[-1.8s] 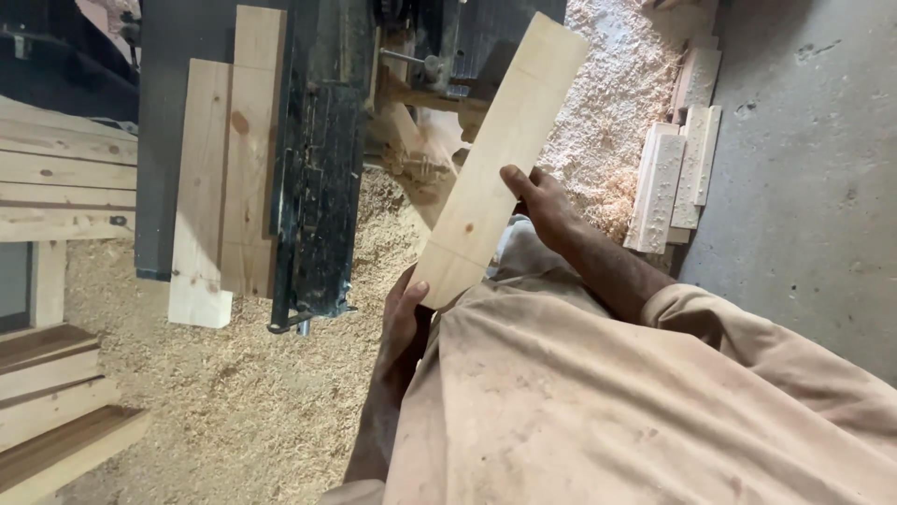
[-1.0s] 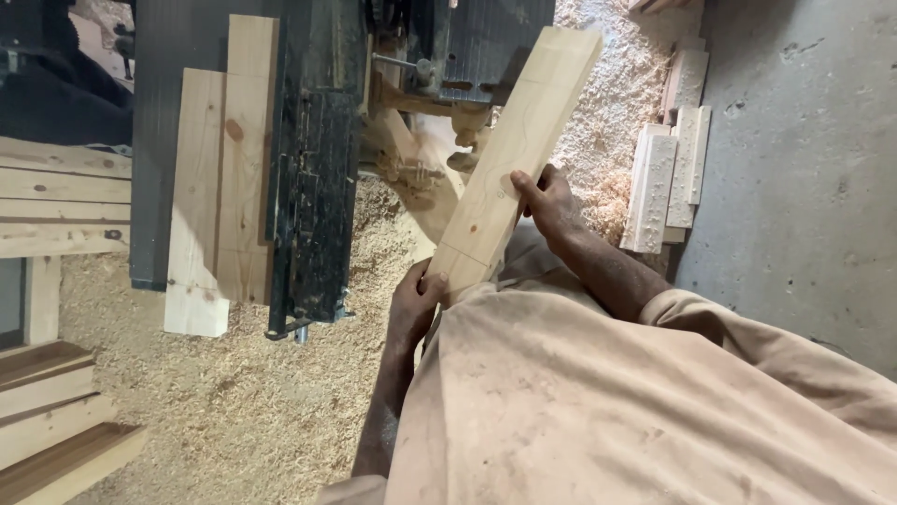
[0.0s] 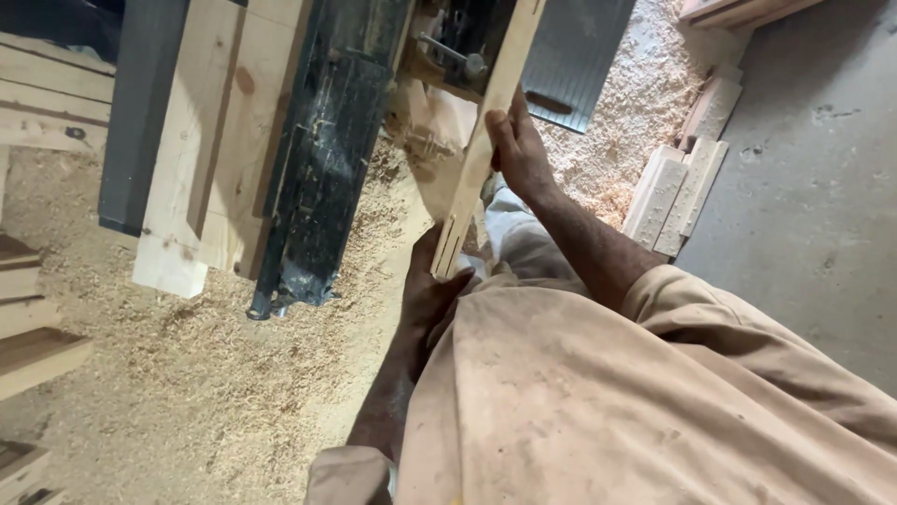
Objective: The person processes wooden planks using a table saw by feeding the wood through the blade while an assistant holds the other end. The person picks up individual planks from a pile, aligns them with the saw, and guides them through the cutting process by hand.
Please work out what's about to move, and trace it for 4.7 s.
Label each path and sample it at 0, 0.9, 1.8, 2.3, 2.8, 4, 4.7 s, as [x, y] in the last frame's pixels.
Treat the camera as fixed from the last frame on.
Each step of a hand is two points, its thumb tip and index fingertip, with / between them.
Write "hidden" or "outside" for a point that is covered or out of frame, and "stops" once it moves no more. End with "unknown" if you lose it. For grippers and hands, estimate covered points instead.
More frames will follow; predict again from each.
pale wooden plank: [492, 119] outside hidden hidden hidden [289, 170] [336, 303]
left hand: [471, 272]/[444, 224] [421, 203]/[404, 163] [395, 108]/[368, 43] outside outside [376, 279]/[359, 237] [388, 371]/[389, 308]
right hand: [495, 112]/[516, 72] [457, 48]/[487, 12] outside outside outside [413, 145]/[444, 132] [412, 243]/[453, 210]

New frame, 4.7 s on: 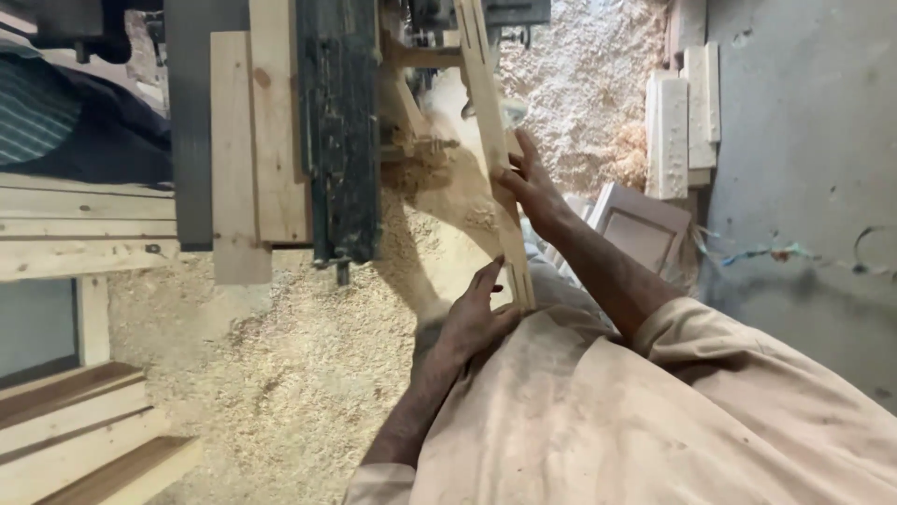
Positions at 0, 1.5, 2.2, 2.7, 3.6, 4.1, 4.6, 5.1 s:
pale wooden plank: [493, 147] outside outside outside outside hidden hidden hidden
pale wooden plank with a large knot: [276, 81] [276, 81] [276, 81] [276, 81] [276, 81] [276, 81] [276, 81] [219, 125]
left hand: [523, 313]/[497, 254] [632, 459]/[628, 415] outside outside/[723, 494] [550, 449]/[544, 403] [440, 340]/[437, 314] [253, 240]/[246, 228] [275, 223]/[213, 211]
right hand: [496, 174]/[519, 132] [732, 419]/[751, 406] outside outside [595, 398]/[594, 385] [522, 327]/[522, 316] [489, 256]/[486, 247] [503, 220]/[500, 213]

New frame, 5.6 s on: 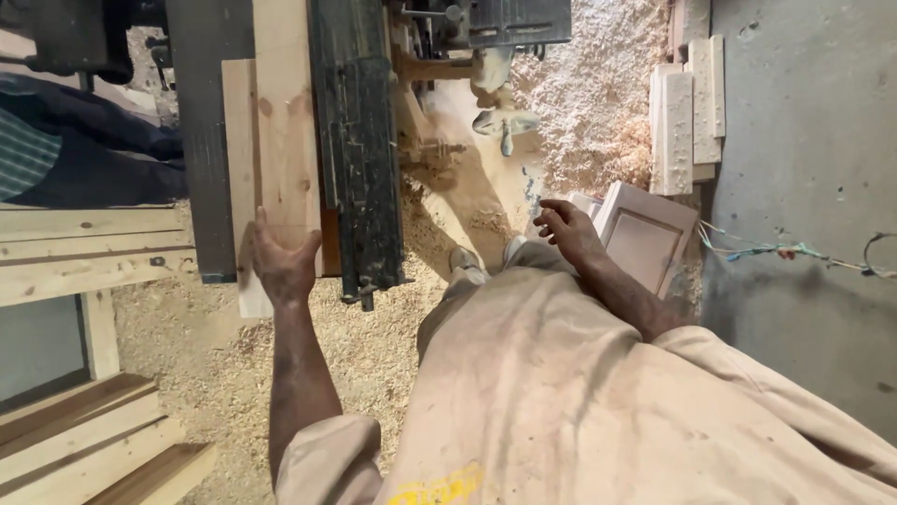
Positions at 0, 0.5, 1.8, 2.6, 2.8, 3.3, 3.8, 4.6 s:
pale wooden plank with a large knot: [286, 112] [450, 134] [549, 47] [510, 39] [516, 21] outside outside outside
left hand: [324, 235]/[256, 210] [448, 278]/[404, 228] [563, 195]/[530, 158] [527, 187]/[492, 148] [536, 162]/[497, 118] outside outside [514, 135]/[479, 99]
right hand: [549, 212]/[543, 204] [529, 175]/[515, 146] [554, 53]/[548, 18] [513, 24]/outside outside outside outside outside

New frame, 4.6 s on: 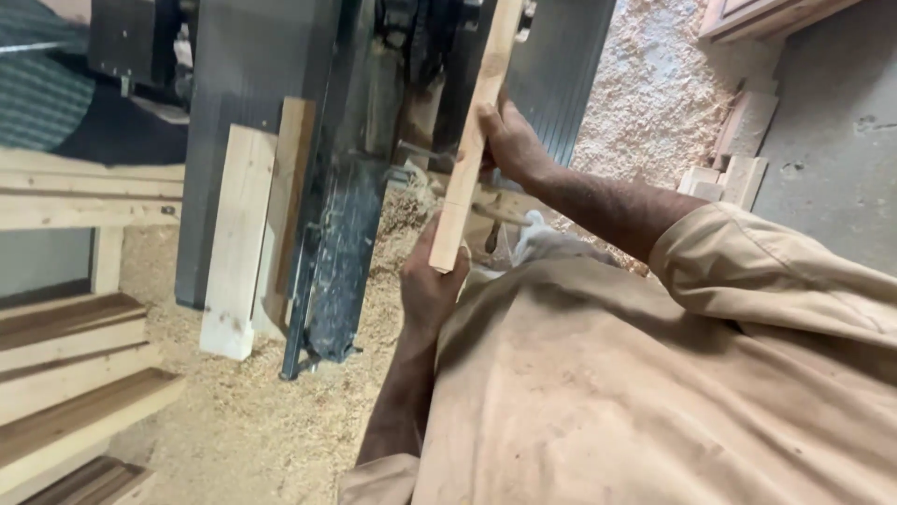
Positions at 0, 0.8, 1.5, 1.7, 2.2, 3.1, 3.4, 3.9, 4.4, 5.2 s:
pale wooden plank with a large knot: [481, 112] [512, 215] [525, 223] [520, 221] [494, 202] [511, 96] [501, 63] [523, 30] [518, 58] [489, 212]
left hand: [459, 247]/[437, 208] [455, 344]/[440, 309] [507, 345]/[485, 315] [499, 342]/[481, 312] [472, 315]/[460, 283] [497, 216]/[469, 161] [499, 160]/[464, 100] [544, 60]/[503, 17] [521, 131]/[480, 80] [467, 354]/[454, 322]
right hand: [482, 102]/[478, 104] [516, 235]/[521, 223] [529, 230]/[536, 187] [522, 226]/[532, 183] [497, 197]/[518, 153] [516, 67]/[503, 107] [509, 23]/[497, 83] outside/[519, 50] [528, 18]/[515, 75] [510, 218]/[505, 205]

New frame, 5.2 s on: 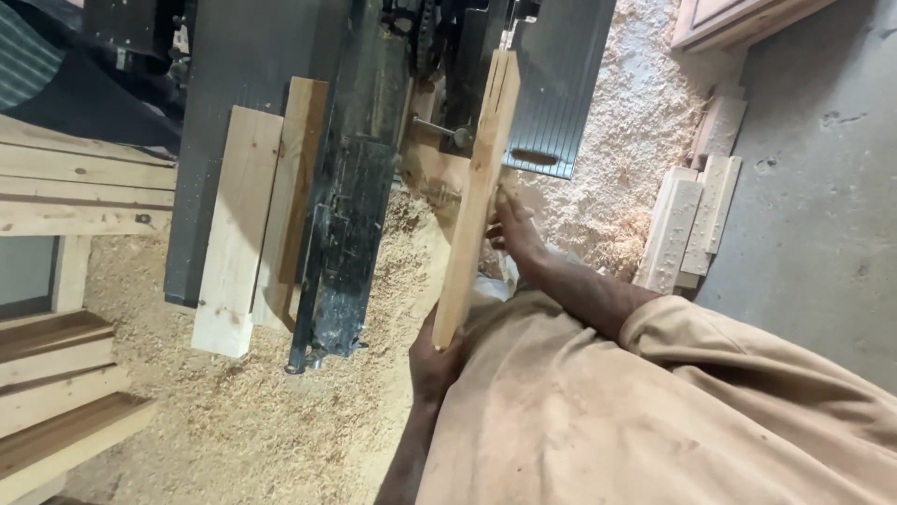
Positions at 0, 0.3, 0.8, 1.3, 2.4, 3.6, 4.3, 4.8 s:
pale wooden plank with a large knot: [478, 189] [474, 178] [456, 230] [459, 201] [490, 193] [470, 92] [462, 38] [448, 73]
left hand: [461, 329]/[447, 299] [457, 332]/[451, 309] [360, 316]/[282, 272] [443, 327]/[420, 294] [470, 312]/[450, 279] [456, 198]/[428, 151] [463, 63]/[432, 31] [432, 128]/[402, 93]
right hand: [499, 195]/[492, 188] [494, 181]/[462, 195] [466, 245]/[471, 201] [471, 237]/[442, 191] [494, 187]/[507, 150] [479, 64]/[477, 110] [467, 16]/[473, 58] [463, 37]/[464, 83]

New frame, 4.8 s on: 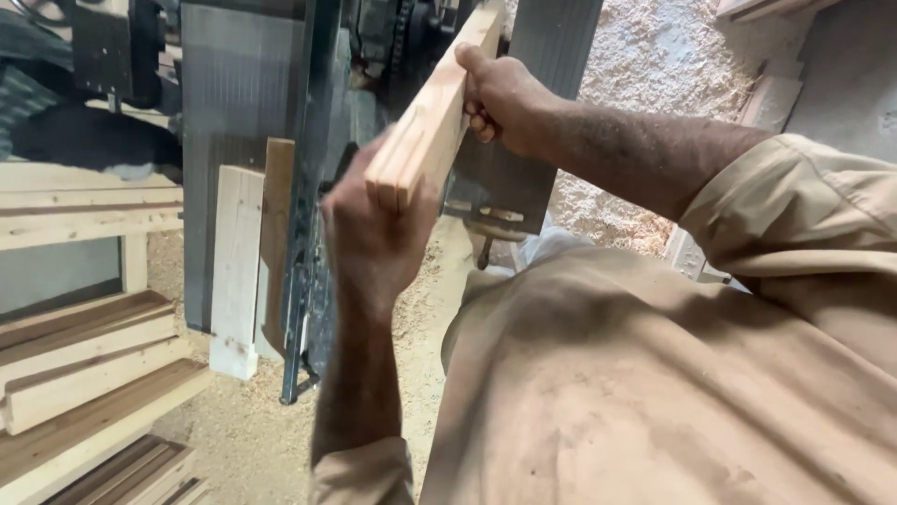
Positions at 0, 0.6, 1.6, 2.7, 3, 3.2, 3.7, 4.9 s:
pale wooden plank with a large knot: [442, 98] [468, 203] [504, 257] [476, 256] [469, 238] [463, 218] [449, 168] [450, 336]
left hand: [415, 176]/[384, 132] [451, 334]/[429, 301] [492, 375]/[471, 340] [459, 373]/[436, 336] [450, 359]/[423, 316] [440, 336]/[413, 283] [449, 236]/[412, 185] [437, 445]/[416, 405]
right hand: [465, 47]/[466, 99] [472, 202]/[496, 168] [509, 255]/[520, 209] [484, 239]/[511, 197] [481, 202]/[475, 196] [477, 171]/[469, 199] [477, 106]/[472, 158] [457, 327]/[480, 285]

